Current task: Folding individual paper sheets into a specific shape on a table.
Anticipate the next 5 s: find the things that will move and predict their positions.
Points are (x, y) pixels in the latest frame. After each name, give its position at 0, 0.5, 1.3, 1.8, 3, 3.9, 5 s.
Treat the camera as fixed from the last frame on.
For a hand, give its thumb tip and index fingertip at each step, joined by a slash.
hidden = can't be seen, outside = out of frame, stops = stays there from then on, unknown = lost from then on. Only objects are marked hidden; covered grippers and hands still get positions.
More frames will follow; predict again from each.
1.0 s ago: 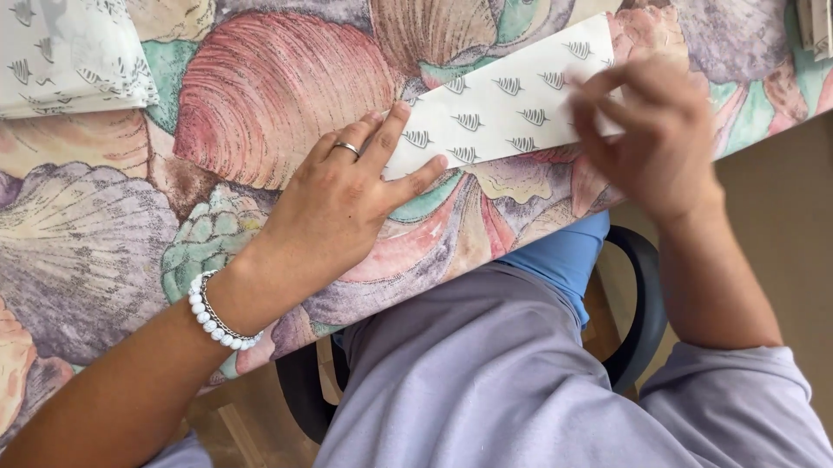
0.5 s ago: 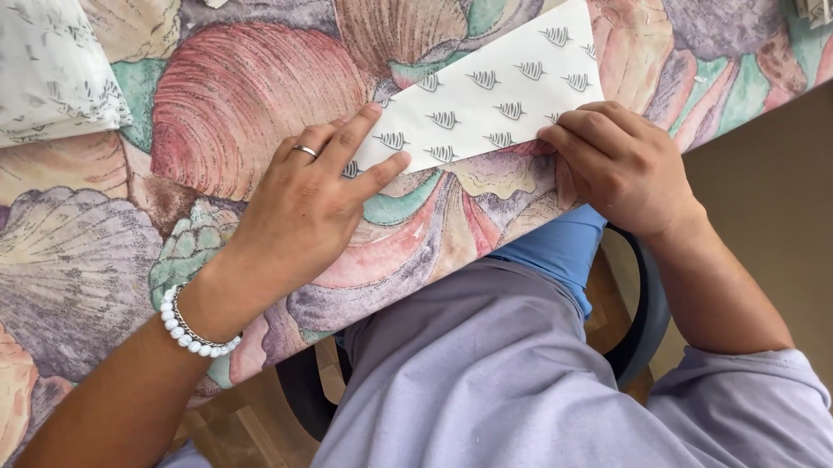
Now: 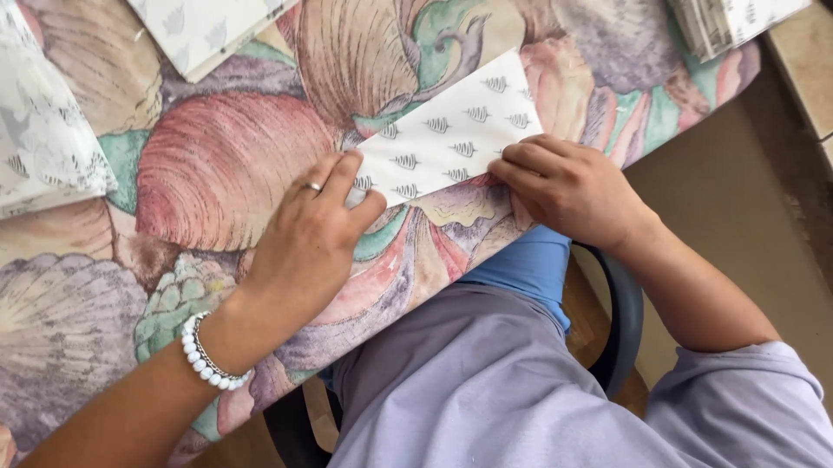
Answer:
folded white leaf-print paper sheet: (445, 133) (443, 134) (442, 135) (451, 136) (444, 135) (447, 130) (459, 145)
left hand: (332, 212)/(367, 203) (356, 218)/(375, 197) (361, 220)/(389, 192) (356, 221)/(390, 194) (356, 212)/(372, 186) (375, 165)/(360, 138) (368, 204)/(346, 204)
right hand: (508, 175)/(489, 166) (437, 187)/(422, 180) (430, 147)/(382, 128) (532, 60)/(508, 62) (507, 167)/(496, 160) (478, 77)/(486, 73) (409, 183)/(403, 145)

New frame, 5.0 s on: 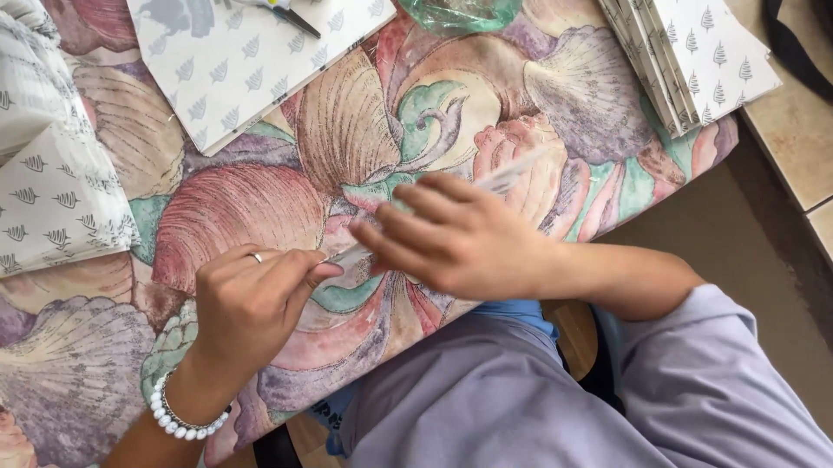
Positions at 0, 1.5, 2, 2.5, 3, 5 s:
folded white leaf-print paper sheet: (442, 205) (681, 17) stops
left hand: (340, 270)/(322, 268) (324, 167)/(309, 160) (315, 177)/(302, 157) (316, 178)/(302, 158) (311, 167)/(306, 163) (229, 101)/(228, 101)
right hand: (374, 254)/(366, 226) outside outside outside outside outside

